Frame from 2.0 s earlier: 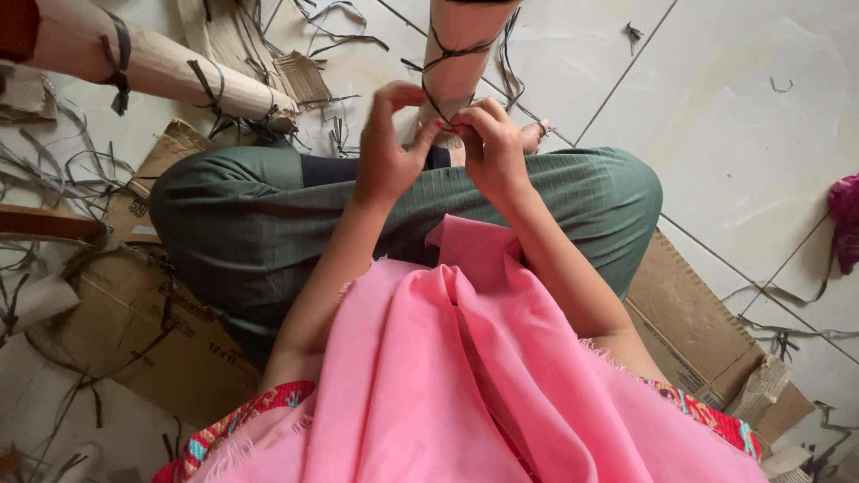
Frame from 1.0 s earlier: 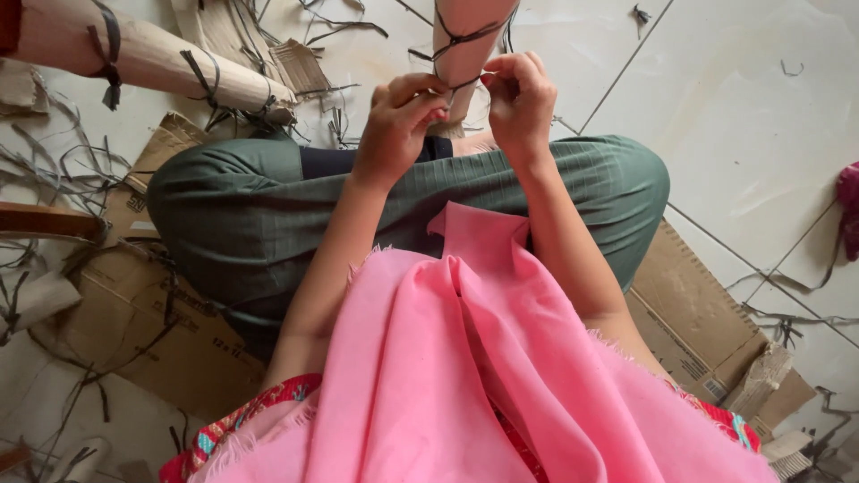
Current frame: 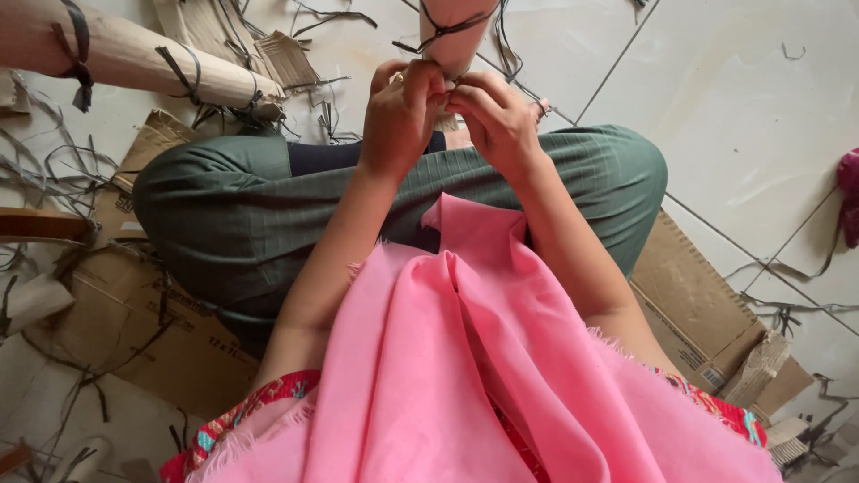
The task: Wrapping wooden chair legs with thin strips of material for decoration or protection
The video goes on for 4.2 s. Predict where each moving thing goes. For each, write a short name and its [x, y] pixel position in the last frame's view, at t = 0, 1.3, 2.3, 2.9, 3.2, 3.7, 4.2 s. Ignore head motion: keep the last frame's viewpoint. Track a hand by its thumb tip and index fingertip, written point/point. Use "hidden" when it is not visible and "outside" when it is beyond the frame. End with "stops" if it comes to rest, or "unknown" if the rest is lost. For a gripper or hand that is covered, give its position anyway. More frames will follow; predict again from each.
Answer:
left hand: [440, 84]/[435, 88] [445, 92]/[431, 70] [447, 99]/[414, 80] [439, 92]/[410, 79] [443, 94]/[418, 78] [440, 102]/[436, 89] [443, 100]/[445, 91]
right hand: [460, 97]/[448, 94] [465, 80]/[455, 74] [463, 99]/[453, 100] [457, 98]/[451, 97] [456, 100]/[450, 105] [459, 101]/[450, 99] [459, 104]/[461, 93]

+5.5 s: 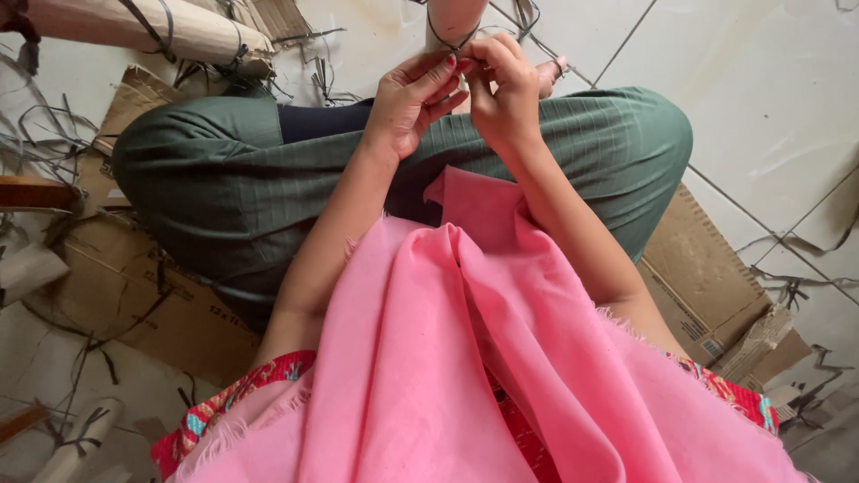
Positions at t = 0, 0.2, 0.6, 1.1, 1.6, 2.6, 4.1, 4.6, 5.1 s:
thin black strip: [525, 15] [525, 15] [525, 15] [525, 15] [521, 11] [561, 72] outside [494, 4] [490, 30]
left hand: [451, 66]/[454, 55] [452, 63]/[453, 53] [441, 58]/[439, 58] [436, 55]/[450, 58] [464, 87]/[468, 83] [505, 117]/[507, 126] [402, 28]/[410, 24] [412, 6]/[415, 7] [417, 23]/[410, 31]
right hand: [471, 64]/[460, 61] [464, 57]/[459, 63] [476, 44]/[472, 40] [541, 47]/[541, 44] [509, 18]/[512, 23] outside/[574, 10] outside/[648, 22] [498, 5]/[513, 11] [493, 23]/[506, 29]

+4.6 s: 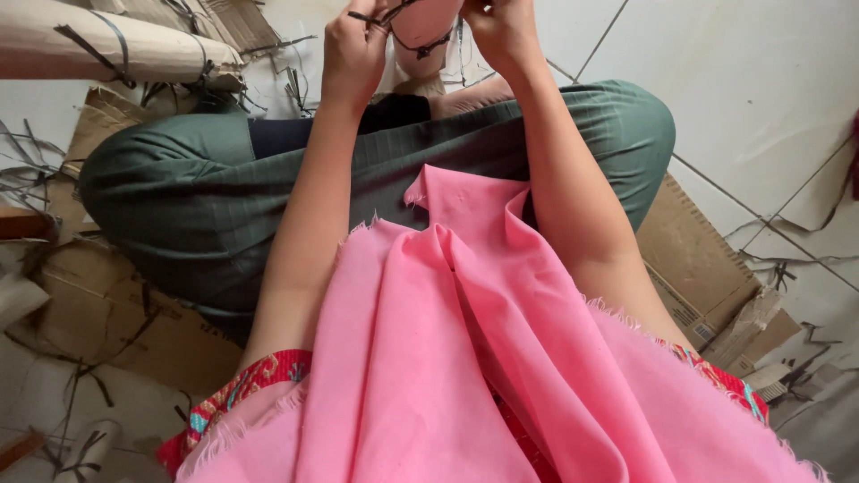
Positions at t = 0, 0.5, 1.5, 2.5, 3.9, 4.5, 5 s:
thin black strip: [460, 16] [462, 32] [428, 66] [402, 29] [389, 24] [391, 28] [402, 8]
left hand: [381, 13]/[384, 13] [389, 28]/[382, 36] [425, 78]/[420, 75] [402, 33]/[409, 16] [390, 32]/[405, 44] [374, 37]/[370, 44] [402, 42]/[405, 47]
right hand: [470, 5]/[486, 11] [467, 23]/[480, 30] [431, 63]/[430, 71] [402, 47]/[400, 53] [416, 38]/[409, 39] [430, 25]/[423, 25] outside

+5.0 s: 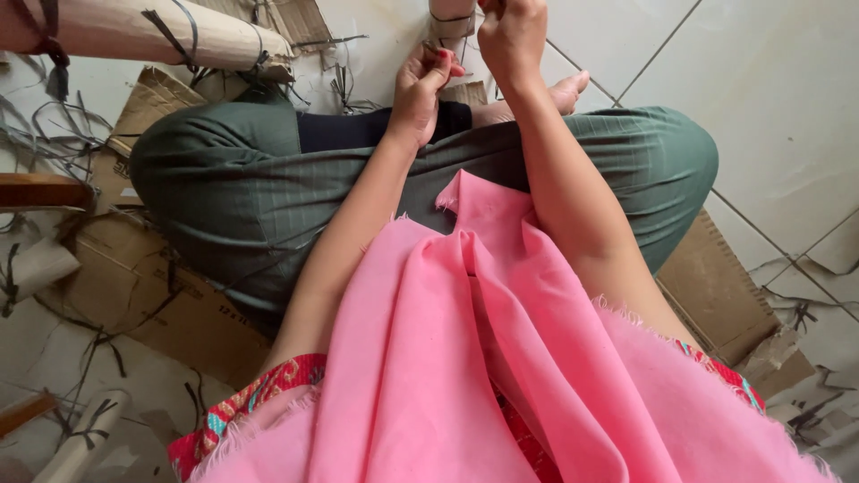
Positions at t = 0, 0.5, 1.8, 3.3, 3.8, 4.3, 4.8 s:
thin black strip: [454, 20] [459, 18] [462, 25] [475, 32] stops
left hand: [448, 52]/[450, 57] [470, 32]/[468, 32] [462, 42]/[459, 39] [472, 31]/[469, 29] [470, 38]/[471, 34] [467, 38]/[467, 34] [465, 39]/[465, 30]

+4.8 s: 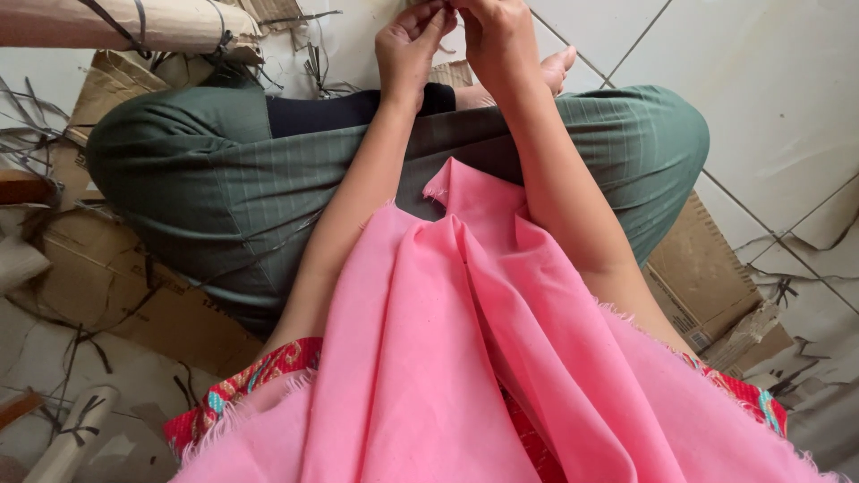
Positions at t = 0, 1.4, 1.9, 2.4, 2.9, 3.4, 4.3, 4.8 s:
right hand: [466, 1]/[452, 7] [458, 1]/[456, 14] outside/[465, 13] [459, 18]/[447, 13] [461, 7]/[477, 15] [459, 2]/[465, 13] [453, 9]/[443, 19] [468, 21]/[458, 10]

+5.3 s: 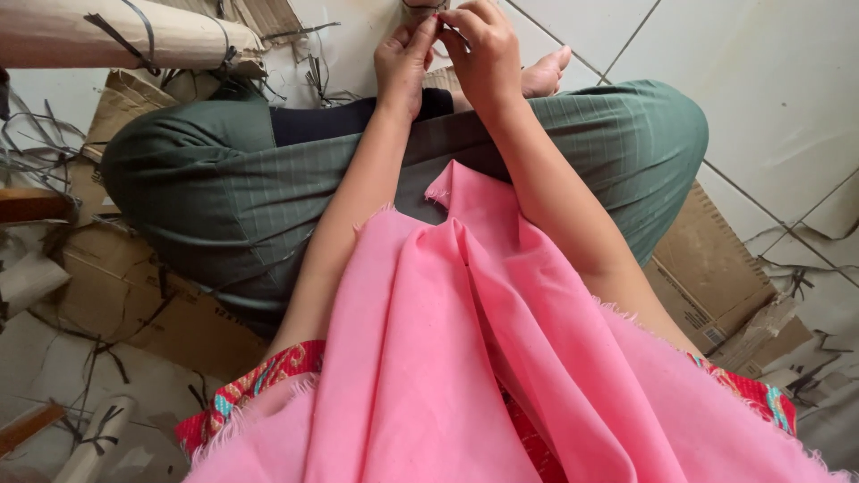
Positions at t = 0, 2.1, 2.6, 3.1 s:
left hand: [433, 18]/[433, 23] [411, 14]/[418, 25] [425, 88]/[416, 66] [409, 176]/[411, 158]

